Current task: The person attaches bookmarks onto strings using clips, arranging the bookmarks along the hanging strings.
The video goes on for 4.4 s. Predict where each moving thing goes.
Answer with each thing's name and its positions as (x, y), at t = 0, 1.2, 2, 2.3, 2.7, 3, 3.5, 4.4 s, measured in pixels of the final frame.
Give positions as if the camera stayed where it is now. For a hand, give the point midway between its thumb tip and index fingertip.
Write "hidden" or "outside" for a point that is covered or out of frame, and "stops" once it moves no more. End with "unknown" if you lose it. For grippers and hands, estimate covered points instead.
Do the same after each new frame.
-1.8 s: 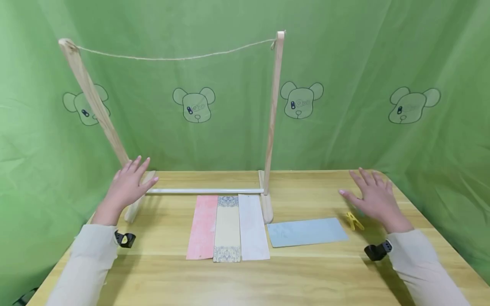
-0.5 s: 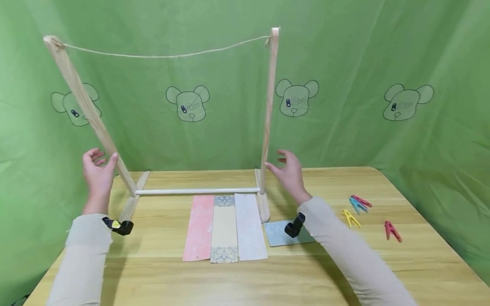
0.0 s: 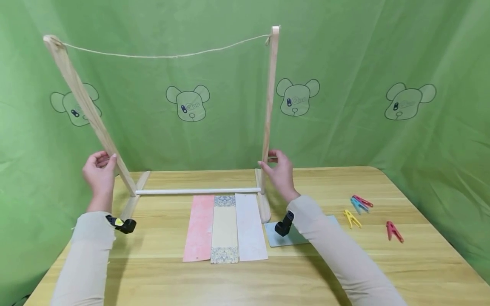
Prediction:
wooden rack with string: (198, 191) (213, 189) (229, 190) (233, 190) (239, 190) (244, 189) (247, 188) (251, 188)
left hand: (127, 153) (146, 156) (164, 157) (169, 157) (176, 156) (183, 156) (187, 154) (191, 153)
right hand: (274, 158) (292, 156) (310, 156) (315, 156) (322, 156) (328, 156) (331, 157) (336, 157)

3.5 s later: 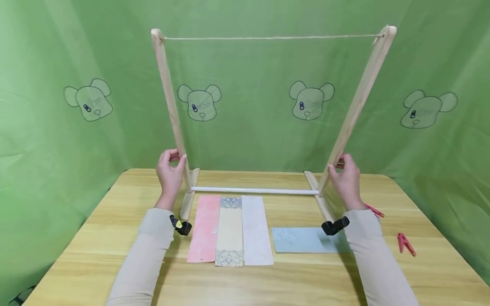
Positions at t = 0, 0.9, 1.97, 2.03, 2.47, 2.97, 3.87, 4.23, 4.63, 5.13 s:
red clothespin: (405, 243) (405, 243) (405, 243) (405, 243) (405, 243) (405, 243) (405, 243) (401, 238) (396, 232) (394, 233)
left hand: (196, 153) (200, 153) (199, 179) (199, 183) (205, 211) (209, 231) stops
right hand: (343, 163) (348, 163) (351, 177) (353, 180) (366, 194) (384, 206) (419, 239) unknown

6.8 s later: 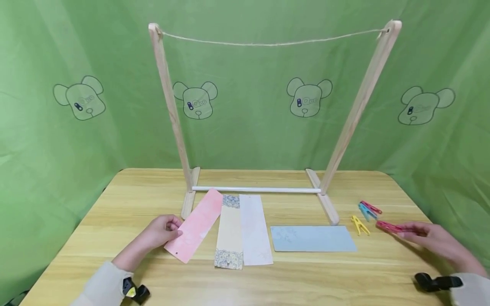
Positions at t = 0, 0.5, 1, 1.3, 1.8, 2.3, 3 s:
pink bookmark: (196, 225) (193, 218) (202, 199) (207, 186) (209, 170) (212, 156) (212, 141)
red clothespin: (390, 227) (370, 205) (341, 181) (324, 164) (304, 141) (279, 117) (258, 84)
left hand: (195, 229) (190, 223) (197, 210) (201, 200) (204, 188) (208, 176) (209, 163)
right hand: (409, 227) (388, 204) (358, 177) (340, 160) (321, 134) (296, 108) (275, 73)

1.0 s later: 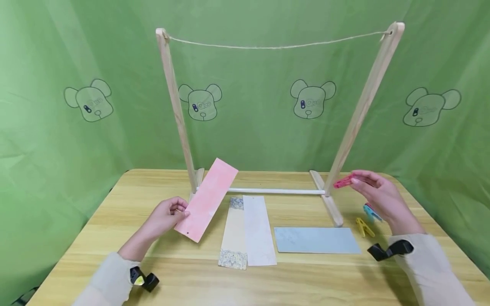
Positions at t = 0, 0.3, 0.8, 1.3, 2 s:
pink bookmark: (207, 200) (211, 186) (213, 171) (216, 157) (216, 142)
red clothespin: (345, 182) (327, 165) (307, 142) (282, 118) (262, 86)
left hand: (201, 210) (206, 200) (209, 188) (212, 176) (213, 164)
right hand: (362, 178) (344, 161) (324, 135) (299, 109) (278, 76)

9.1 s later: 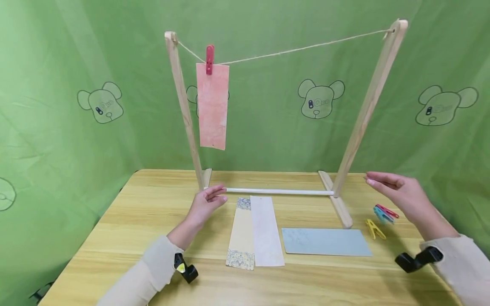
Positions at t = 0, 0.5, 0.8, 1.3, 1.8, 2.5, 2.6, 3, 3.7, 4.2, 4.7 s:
cream bookmark with patterned ends: (242, 232) (242, 232) (242, 232) (242, 231) (241, 232) (240, 232) (239, 232) (237, 232) (234, 232) (224, 230) (224, 213)
red clothespin: (387, 211) (387, 211) (387, 211) (387, 211) (384, 210) (387, 211) (388, 211) (389, 211) (391, 211) (394, 199) (370, 177)
left hand: (238, 192) (245, 210) (248, 217) (248, 222) (248, 225) (248, 227) (248, 227) (247, 226) (240, 230) (226, 226) (225, 213)
right hand: (379, 178) (390, 197) (398, 206) (404, 211) (405, 210) (402, 212) (401, 212) (403, 211) (407, 214) (406, 203) (388, 177)

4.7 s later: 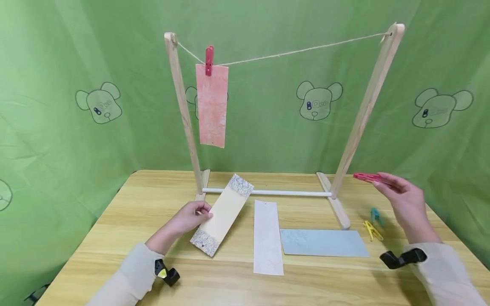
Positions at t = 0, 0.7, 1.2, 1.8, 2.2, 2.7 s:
cream bookmark with patterned ends: (223, 214) (238, 187) (245, 176) (247, 165) (249, 156) (250, 145)
red clothespin: (367, 178) (330, 151) (322, 135) (315, 117) (304, 95) (280, 72)
left hand: (224, 214) (238, 194) (245, 184) (248, 174) (250, 167) (251, 158)
right hand: (386, 178) (348, 148) (339, 131) (333, 111) (322, 87) (297, 66)

